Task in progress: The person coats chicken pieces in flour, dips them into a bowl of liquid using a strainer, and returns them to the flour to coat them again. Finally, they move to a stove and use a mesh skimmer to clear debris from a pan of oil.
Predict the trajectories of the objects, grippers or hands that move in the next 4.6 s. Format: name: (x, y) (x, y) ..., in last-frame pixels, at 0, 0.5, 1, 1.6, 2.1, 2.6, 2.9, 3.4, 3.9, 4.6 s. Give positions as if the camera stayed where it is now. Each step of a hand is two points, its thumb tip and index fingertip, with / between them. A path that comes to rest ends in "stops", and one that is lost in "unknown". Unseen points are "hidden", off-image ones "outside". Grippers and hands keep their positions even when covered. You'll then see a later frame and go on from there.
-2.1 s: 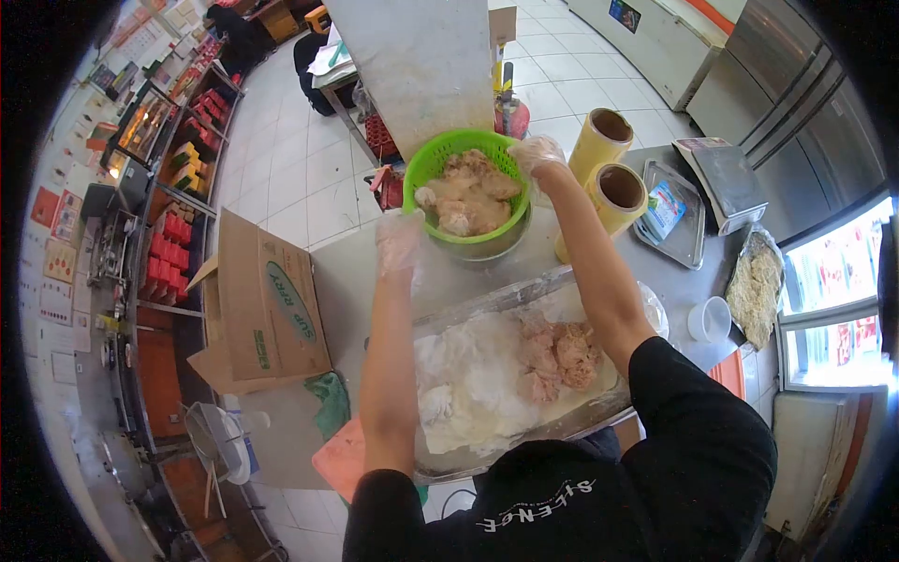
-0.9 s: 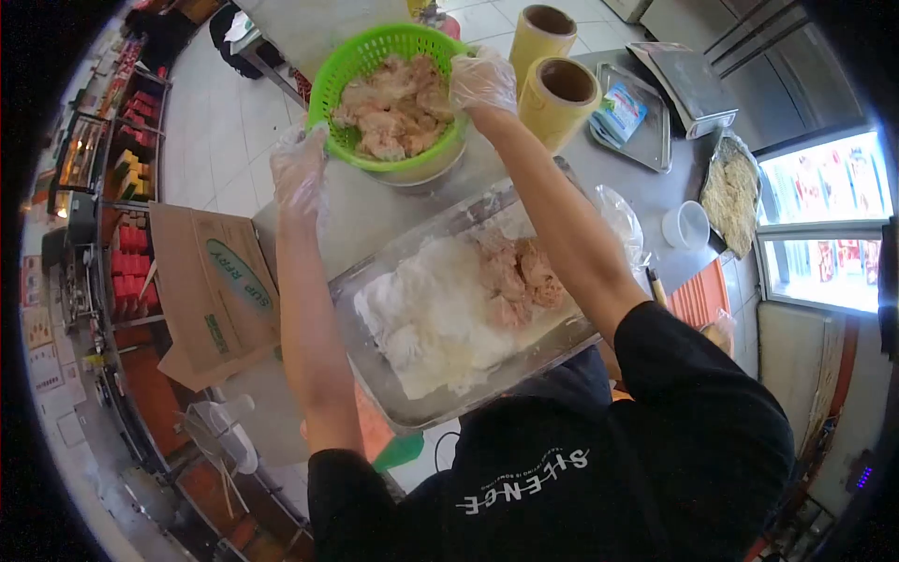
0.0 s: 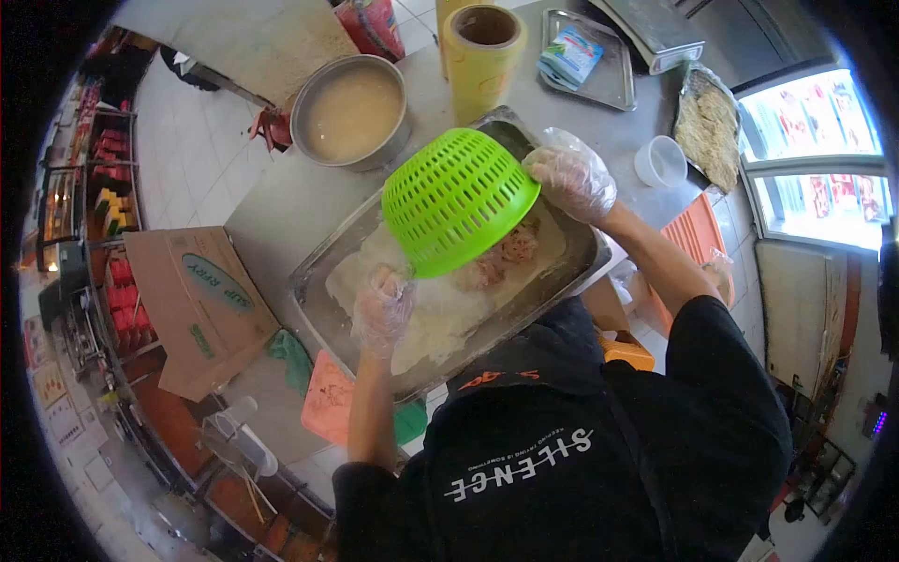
green plastic strainer: (458, 200) (328, 118) (333, 124) stops
heap of raw chicken pieces: (500, 253) (473, 253) stops
small batch of chicken pieces: hidden hidden hidden hidden hidden (362, 251) (331, 124) hidden hidden hidden
left hand: (414, 284)/(403, 282) (317, 253)/(317, 255) (435, 280)/(418, 300) (408, 329)/(394, 339) (403, 321)/(389, 316) (466, 320)/(454, 327) (467, 323)/(452, 329) (395, 367)/(394, 379) (394, 370)/(382, 377) (379, 339)/(373, 335)
right hand: (537, 181)/(532, 173) (394, 73)/(402, 55) (376, 125)/(395, 118) (435, 324)/(442, 316) (393, 322)/(378, 322) (355, 261)/(346, 230) (320, 142)/(315, 118) (342, 319)/(333, 312) (402, 300)/(404, 286) (412, 293)/(403, 285)

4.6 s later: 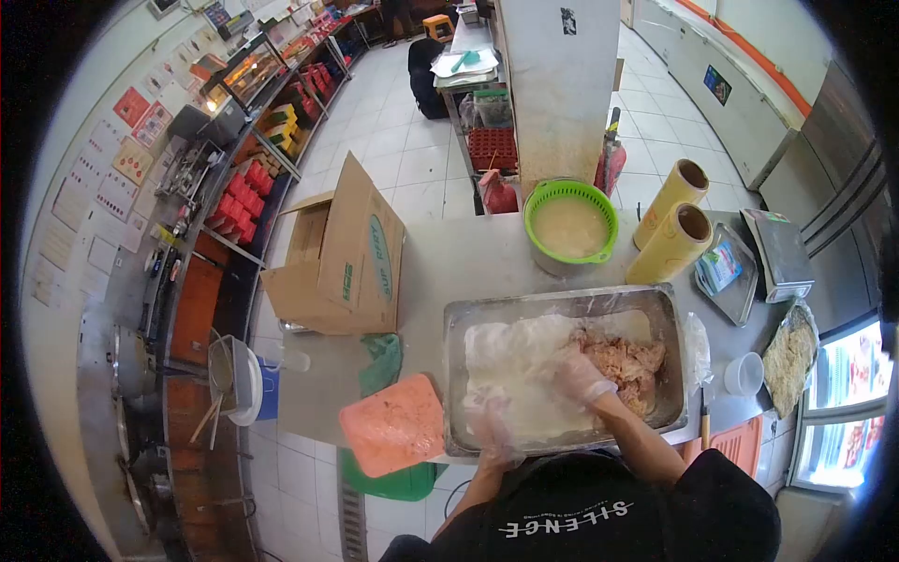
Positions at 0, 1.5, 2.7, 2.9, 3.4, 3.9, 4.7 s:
green plastic strainer: (570, 222) (572, 215) (590, 202) (581, 210) (605, 318) (559, 199) (570, 223)
knife with wooden handle: (704, 417) (704, 417) (704, 417) (704, 417) (704, 417) (704, 417) (709, 389)
left hand: (496, 393)/(491, 388) (512, 343)/(505, 338) (478, 363)/(474, 365) (477, 371)/(477, 371) (468, 366)/(465, 362) (515, 363)/(509, 355) (707, 336)/(693, 335)
right hand: (545, 376)/(541, 366) (601, 230)/(609, 240) (610, 234)/(609, 235) (613, 252)/(619, 258) (657, 342)/(655, 324) (585, 214)/(585, 227) (725, 397)/(719, 400)

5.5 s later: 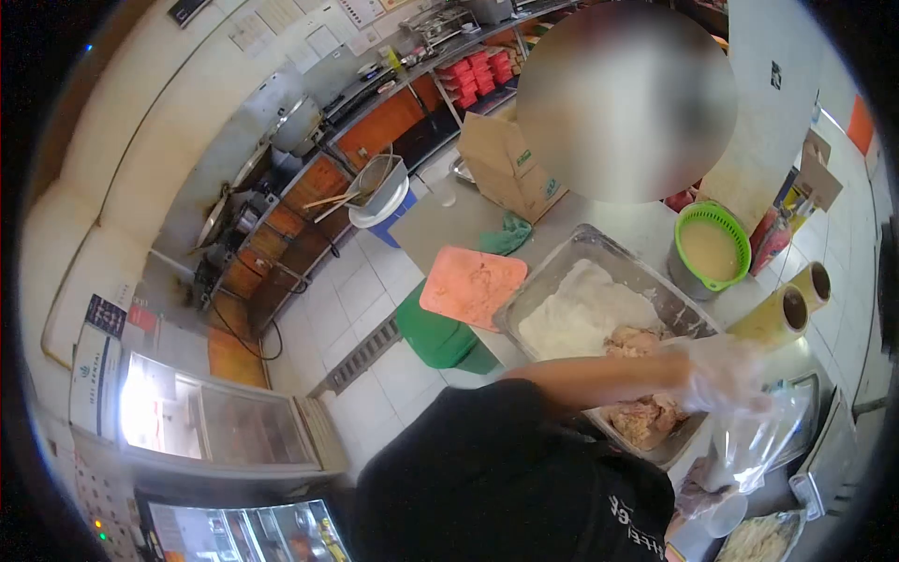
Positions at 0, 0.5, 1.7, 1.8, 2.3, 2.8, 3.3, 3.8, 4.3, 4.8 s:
clear plastic flour bag: (759, 429) (701, 431) (701, 421) (695, 415) (670, 395) (664, 348) (697, 421) (707, 411) (711, 385) (677, 386)
left hand: (755, 416)/(734, 399) (661, 406)/(665, 401) (658, 383)/(665, 382) (657, 366)/(663, 363) (654, 336)/(655, 328) (633, 311)/(635, 307) (661, 377)/(665, 376) (665, 344)/(665, 342) (707, 295)/(707, 291) (649, 314)/(643, 319)
right hand: (721, 449)/(720, 443) (721, 458)/(724, 453) (693, 453)/(727, 446) (687, 443)/(725, 439) (659, 424)/(706, 414) (665, 362)/(697, 345) (696, 426)/(727, 421) (718, 430)/(738, 427) (717, 429)/(708, 411) (703, 418)/(697, 396)

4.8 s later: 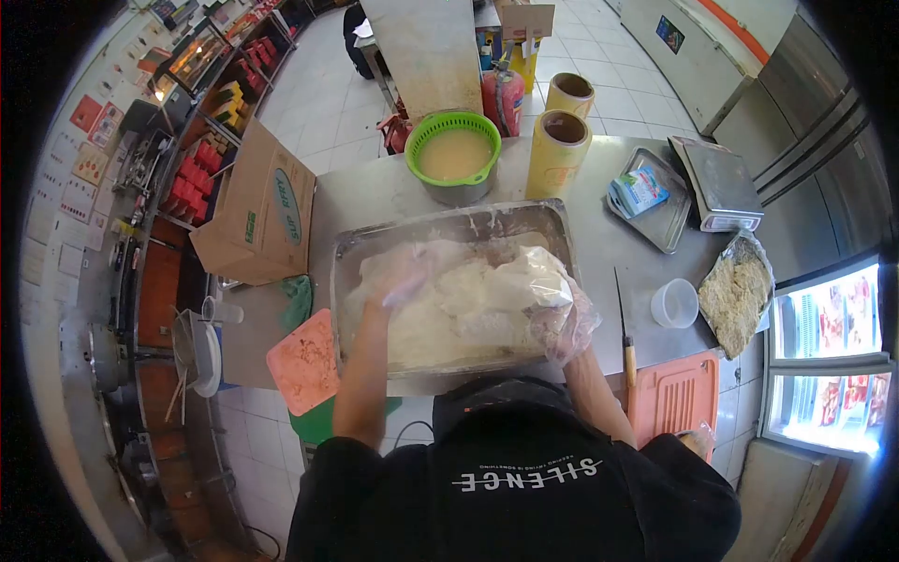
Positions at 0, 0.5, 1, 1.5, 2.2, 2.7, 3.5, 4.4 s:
clear plastic flour bag: (517, 281) (528, 258) (536, 257) (535, 253) (440, 248) (261, 356) (293, 350) (293, 350)
left hand: (436, 256)/(437, 264) (468, 253)/(480, 249) (452, 254)/(456, 245) (465, 224)/(466, 224) (436, 183)/(432, 177) (240, 322)/(240, 311) (416, 277)/(405, 256) (449, 255)/(461, 268)
right hand: (565, 279)/(543, 269) (565, 247)/(543, 240) (577, 261)/(586, 228) (594, 244)/(581, 243) (473, 281)/(443, 279) (369, 319)/(378, 307) (482, 293)/(510, 260) (534, 283)/(511, 295)

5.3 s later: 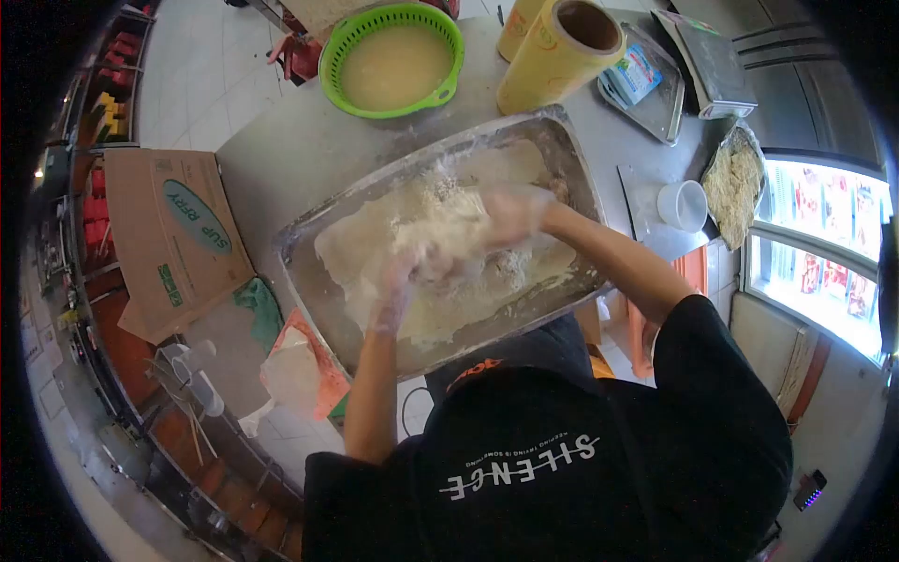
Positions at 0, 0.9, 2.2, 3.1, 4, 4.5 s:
heap of raw chicken pieces: (452, 236) (484, 261) (471, 230) (455, 241) (451, 225) (423, 233)
left hand: (405, 254)/(418, 246) (444, 262)/(468, 261) (408, 251)/(387, 250) (371, 256)/(382, 248) (370, 234)/(348, 241) (385, 247)/(388, 230)
right hand: (480, 255)/(466, 222) (510, 203)/(511, 212) (523, 207)/(532, 193) (536, 192)/(552, 191) (489, 170)/(503, 151) (450, 227)/(444, 208)

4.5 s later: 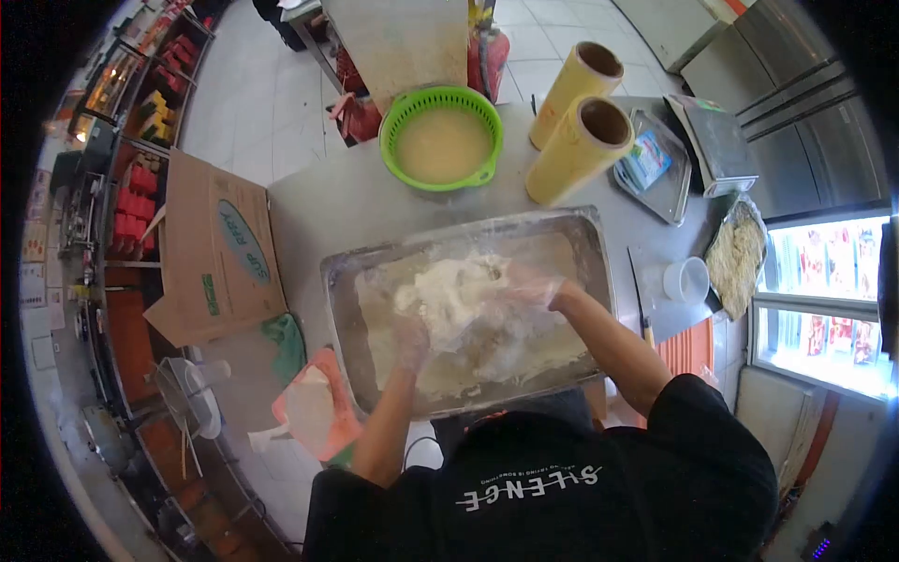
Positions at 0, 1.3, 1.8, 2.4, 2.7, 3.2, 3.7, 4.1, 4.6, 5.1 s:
heap of raw chicken pieces: (455, 295) (463, 294) (468, 330) (458, 310) (461, 312) (451, 303) (456, 308) (460, 326) (467, 334) (460, 316)
left hand: (418, 304)/(421, 291) (406, 254)/(427, 249) (405, 351)/(400, 348) (429, 326)/(433, 321) (396, 332)/(416, 326) (421, 318)/(414, 303) (407, 258)/(428, 257) (410, 364)/(408, 346) (433, 326)/(445, 325) (386, 303)/(389, 300)
right hand: (482, 290)/(477, 275) (478, 243)/(459, 258) (539, 303)/(532, 285) (507, 300)/(507, 304) (547, 298)/(533, 312) (487, 333)/(489, 322) (431, 273)/(423, 271) (522, 343)/(497, 316) (491, 306)/(483, 313) (524, 267)/(533, 256)

